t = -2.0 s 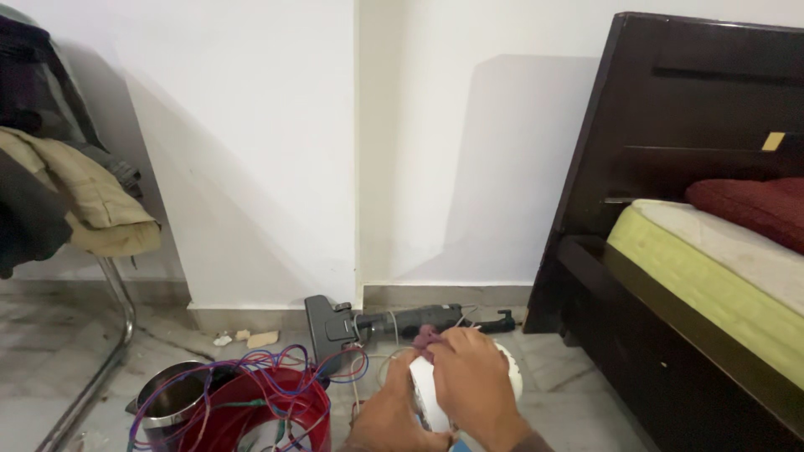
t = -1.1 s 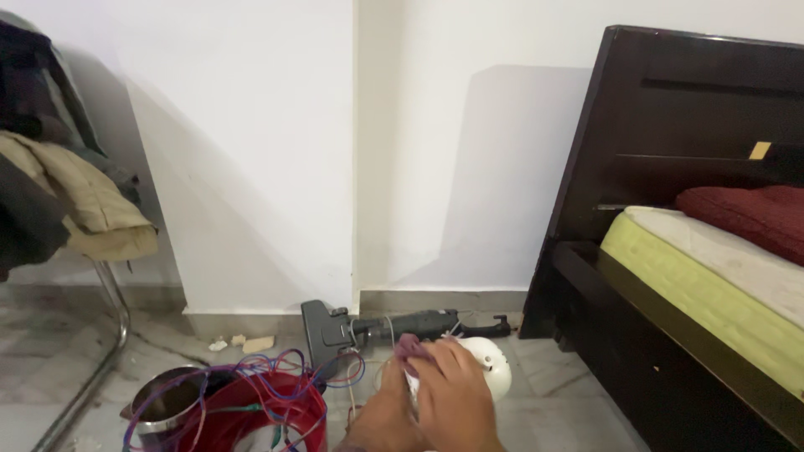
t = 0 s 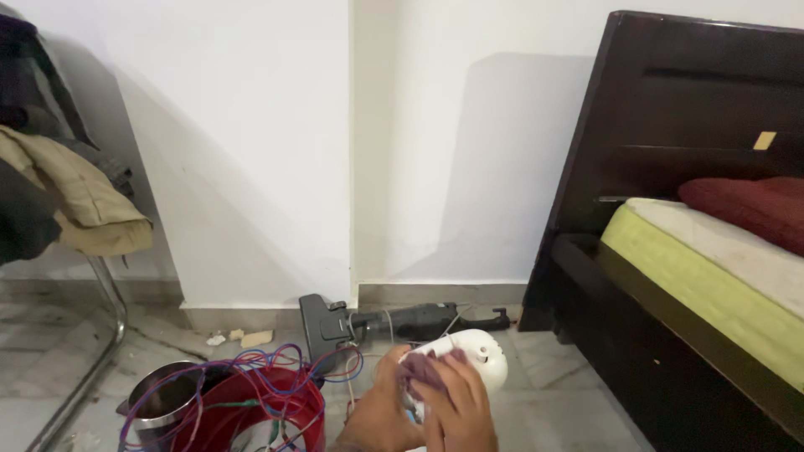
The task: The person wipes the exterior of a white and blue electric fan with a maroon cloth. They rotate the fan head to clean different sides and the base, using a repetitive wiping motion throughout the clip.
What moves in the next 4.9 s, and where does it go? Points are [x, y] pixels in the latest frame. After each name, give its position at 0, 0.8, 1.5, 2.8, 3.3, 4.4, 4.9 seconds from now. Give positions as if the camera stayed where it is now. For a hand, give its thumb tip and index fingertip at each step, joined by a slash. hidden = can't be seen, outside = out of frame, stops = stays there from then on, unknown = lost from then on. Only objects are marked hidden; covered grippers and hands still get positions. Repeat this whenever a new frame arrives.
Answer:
white and blue electric fan: [472, 359] [482, 371] [481, 374] [452, 387] [452, 384] [441, 373] [430, 374]
maroon cloth: [425, 368] [402, 335] [403, 345] [482, 323] [508, 335] [487, 364] [466, 352]
left hand: [434, 421]/[404, 350] [443, 436]/[396, 350] [446, 441]/[398, 345] [448, 438]/[406, 351] [445, 433]/[399, 350] [451, 424]/[403, 346] [447, 426]/[404, 350]
right hand: [430, 403]/[419, 384] [410, 355]/[408, 354] [414, 360]/[407, 359] [497, 313]/[486, 306] [523, 342]/[511, 330] [468, 385]/[486, 362] [446, 381]/[448, 363]

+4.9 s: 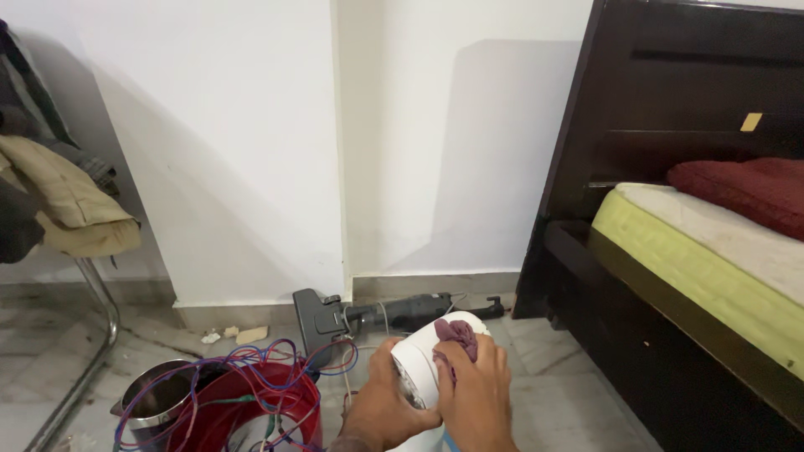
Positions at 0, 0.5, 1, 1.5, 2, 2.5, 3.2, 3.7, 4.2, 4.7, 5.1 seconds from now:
white and blue electric fan: [422, 362] [420, 360] [462, 351] [434, 373] [429, 374] [428, 378] [447, 424] [451, 416] [446, 428] [437, 425] [438, 402]
maroon cloth: [457, 338] [448, 336] [419, 299] [442, 293] [421, 300] [417, 302] [415, 308] [456, 298] [436, 314] [435, 311] [441, 309]
left hand: [441, 412]/[396, 339] [440, 413]/[394, 339] [446, 417]/[388, 341] [442, 418]/[389, 342] [442, 417]/[391, 342] [446, 413]/[396, 335] [442, 409]/[399, 328] [462, 419]/[409, 327] [461, 410]/[419, 336] [456, 405]/[413, 338] [454, 400]/[416, 337]
right hand: [439, 367]/[439, 349] [437, 361]/[432, 336] [404, 332]/[400, 310] [439, 319]/[435, 314] [429, 322]/[420, 321] [433, 331]/[417, 323] [425, 342]/[411, 337] [459, 328]/[445, 318] [444, 333]/[439, 300] [446, 324]/[437, 302] [449, 318]/[431, 303]

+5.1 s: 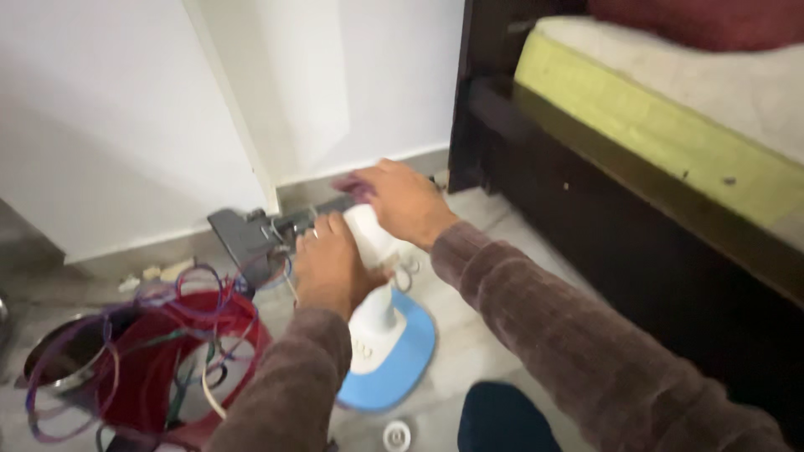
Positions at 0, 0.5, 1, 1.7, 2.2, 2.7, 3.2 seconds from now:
white and blue electric fan: [374, 282] [375, 272] [375, 288] [370, 257] [376, 252] [381, 255] [379, 288]
maroon cloth: [356, 188] [364, 184] [336, 200] [363, 179] [419, 201] [341, 199] [318, 200]
left hand: [390, 277]/[338, 226] [389, 276]/[338, 228] [388, 274]/[336, 233] [385, 272]/[337, 226] [383, 275]/[341, 227] [391, 277]/[341, 215] [388, 270]/[336, 208]
right hand: [366, 196]/[344, 185] [375, 190]/[355, 180] [351, 205]/[337, 195] [372, 185]/[359, 171] [422, 212]/[418, 188] [349, 205]/[333, 201] [337, 208]/[322, 193]

